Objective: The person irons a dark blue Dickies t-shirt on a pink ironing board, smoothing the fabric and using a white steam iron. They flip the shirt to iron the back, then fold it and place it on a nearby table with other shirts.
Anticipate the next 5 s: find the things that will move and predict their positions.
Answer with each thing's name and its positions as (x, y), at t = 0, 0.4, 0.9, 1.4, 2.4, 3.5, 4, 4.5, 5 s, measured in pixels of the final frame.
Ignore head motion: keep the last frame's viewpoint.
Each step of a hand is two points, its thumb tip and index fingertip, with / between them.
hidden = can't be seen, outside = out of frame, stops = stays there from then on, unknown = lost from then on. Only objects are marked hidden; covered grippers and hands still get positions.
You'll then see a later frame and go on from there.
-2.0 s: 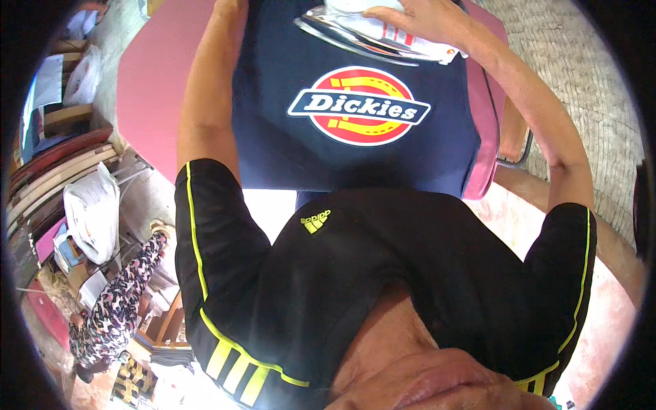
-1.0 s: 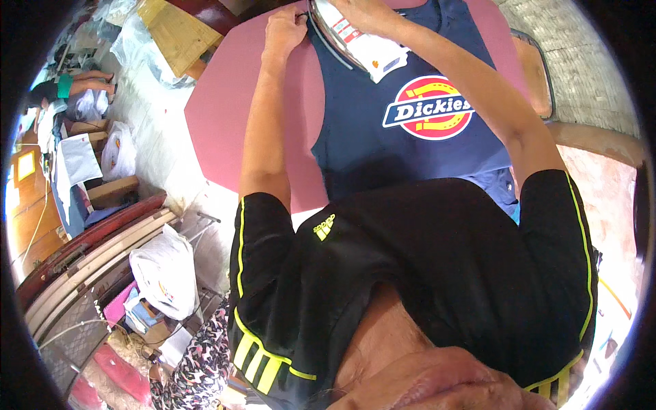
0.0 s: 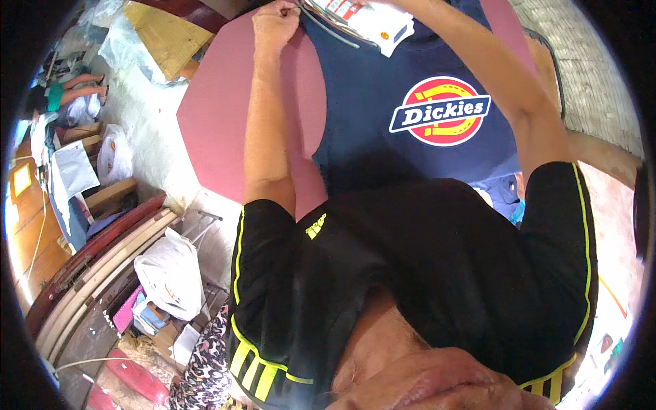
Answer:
white clothes iron: (357, 18) (386, 25) (378, 28) (368, 45) (346, 170) (553, 130) (474, 190) (434, 191) (441, 186)
left hand: (292, 8)/(292, 7) (289, 11)/(290, 11) (277, 15)/(283, 14) (310, 152)/(305, 162) (330, 205)/(318, 209) (321, 162)/(302, 156) (320, 156)/(308, 163) (324, 165)/(318, 174) (344, 168)/(324, 163)
right hand: outside outside (345, 4)/outside (369, 29)/(355, 14) (352, 166)/(327, 155) (567, 111)/(567, 94) (483, 197)/(491, 180) (436, 211)/(444, 184) (438, 207)/(445, 178)

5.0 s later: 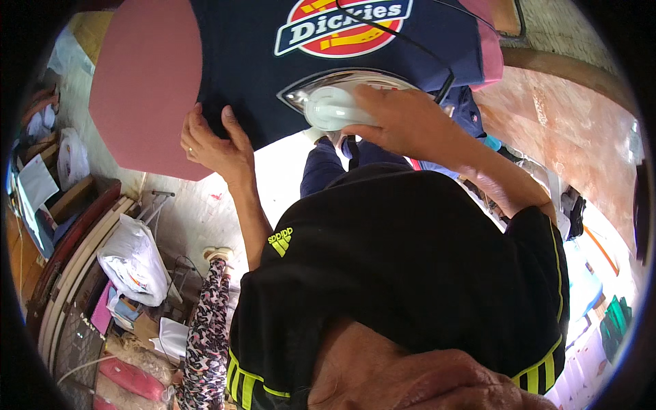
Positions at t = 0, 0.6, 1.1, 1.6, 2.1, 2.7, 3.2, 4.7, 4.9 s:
white clothes iron: (348, 105) (455, 98) (457, 99) (449, 121) (466, 2) outside outside outside outside
left hand: (230, 106)/(206, 105) (304, 84)/(260, 59) (405, 16)/(440, 12) (483, 44)/(510, 56) outside outside outside outside outside
right hand: (347, 131)/(355, 96) (461, 103)/(476, 93) (463, 101)/(477, 98) (457, 129)/(463, 125) outside unknown

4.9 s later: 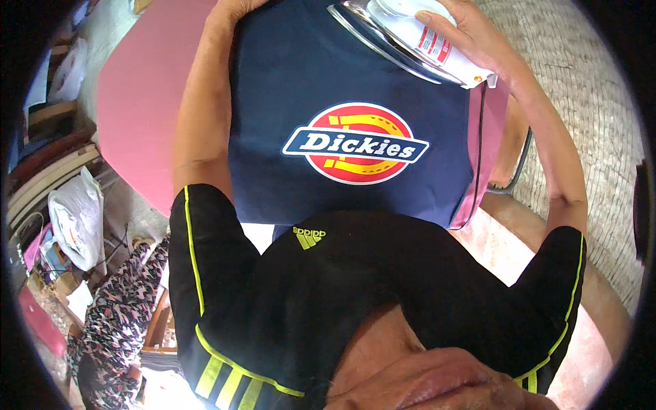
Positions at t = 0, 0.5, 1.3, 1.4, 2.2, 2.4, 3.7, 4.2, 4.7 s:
white clothes iron: (413, 39) (332, 37) (320, 14) (325, 16) (310, 29) (277, 72) (398, 234) (285, 221) (412, 222)
left hand: outside outside outside outside (217, 137)/(206, 141) (204, 140)/(196, 145) (265, 160)/(251, 132) (226, 153)/(230, 131) (292, 53)/(293, 28)
right hand: (422, 19)/(432, 12) outside outside outside (289, 3)/outside (283, 61)/(280, 34) (406, 237)/(420, 212) (284, 234)/(301, 204) (426, 217)/(435, 205)

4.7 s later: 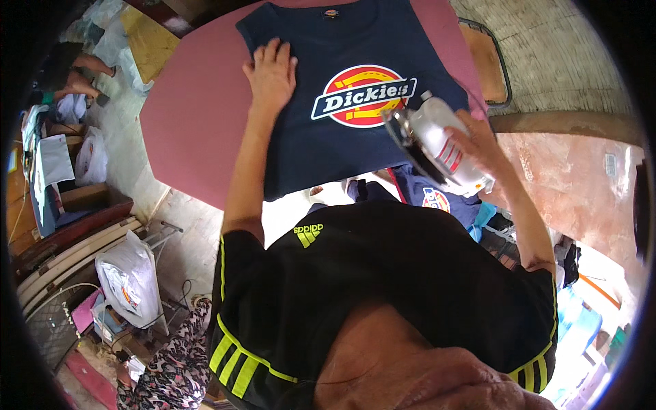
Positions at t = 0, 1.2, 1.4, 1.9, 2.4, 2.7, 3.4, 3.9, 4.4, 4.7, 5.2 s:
white clothes iron: (436, 143) (502, 47) (497, 68) (405, 37) (362, 37) (357, 37) (341, 38) (331, 33) (458, 50) (558, 164) (519, 149)
navy sleeveless Dickies shirt: (354, 87) (357, 94) (357, 92) (359, 91) (352, 89) (352, 89) (352, 89) (352, 89) (354, 86) (367, 82) (367, 91)
left hand: (291, 60)/(284, 43) (262, 15)/(245, 15) (258, 16)/(242, 17) (255, 16)/(244, 16) (258, 9)/(245, 21) (262, 10)/(251, 19) (242, 26)/(230, 33) (248, 11)/(242, 18) (251, 10)/(245, 11) (333, 22)/(328, 6) (413, 110)/(414, 75)
right hand: (442, 129)/(446, 124) (504, 5)/(504, 10) (510, 29)/(506, 41) (407, 23)/(410, 14) (364, 27)/(362, 12) (355, 26)/(356, 13) (334, 27)/(338, 14) (314, 22)/(319, 11) (458, 21)/(459, 16) (581, 123)/(574, 120) (535, 123)/(531, 126)

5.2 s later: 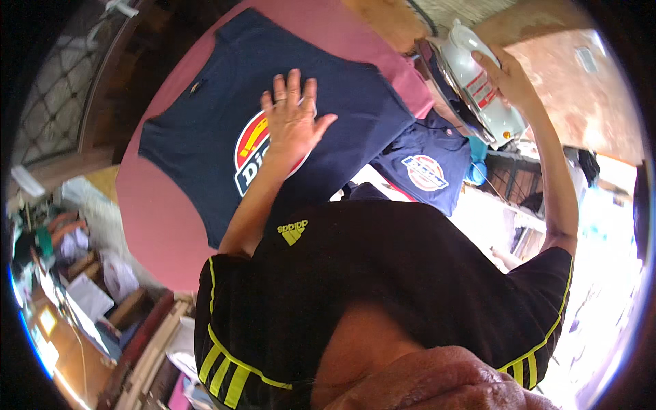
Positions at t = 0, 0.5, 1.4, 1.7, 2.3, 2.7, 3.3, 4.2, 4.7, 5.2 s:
white clothes iron: (472, 87) (395, 9) (377, 80) (326, 68) (398, 28) (412, 20) (413, 23) (413, 23) (413, 23) hidden
navy sleeveless Dickies shirt: (266, 133) (266, 133) (266, 133) (266, 133) (266, 133) (266, 133) (266, 133) (267, 141) (317, 178) (428, 272)
left hand: (334, 116)/(314, 80) (355, 184)/(355, 169) (322, 103)/(278, 86) (324, 111)/(272, 94) (319, 109)/(278, 90) (347, 130)/(333, 102) (283, 45)/(268, 20) (230, 236)/(221, 248) (224, 270)/(227, 263) (306, 235)/(300, 225)
right hand: (472, 51)/(472, 53) outside (376, 59)/(373, 41) (312, 57)/(314, 41) outside outside (356, 23)/outside (392, 81)/(400, 75) (444, 128)/(443, 128) (508, 251)/(512, 245)

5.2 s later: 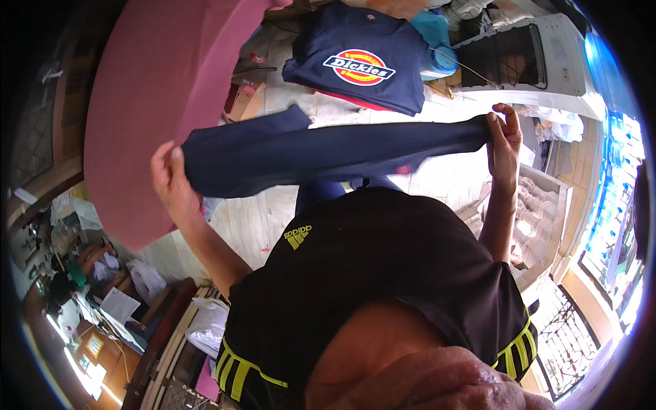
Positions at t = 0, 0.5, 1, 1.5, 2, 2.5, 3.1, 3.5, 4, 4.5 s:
navy sleeveless Dickies shirt: (328, 152) (380, 20) (360, 70) stops
left hand: (174, 149)/(171, 143) (230, 6)/(242, 1) (276, 83)/(280, 82) (291, 74)/(288, 66) (319, 19)/(319, 13) (315, 9)/(307, 8) (375, 62)/(357, 42) (377, 89)/(368, 70) (306, 71)/(286, 62) (287, 88)/(283, 94)
right hand: (488, 112)/(490, 103) (518, 65)/(520, 61) (425, 116)/(425, 115) (433, 105)/(435, 103) (405, 34)/(406, 28) (334, 29)/(332, 18) (396, 23)/(396, 15) (405, 32)/(412, 21) (429, 93)/(442, 86) (420, 109)/(427, 103)

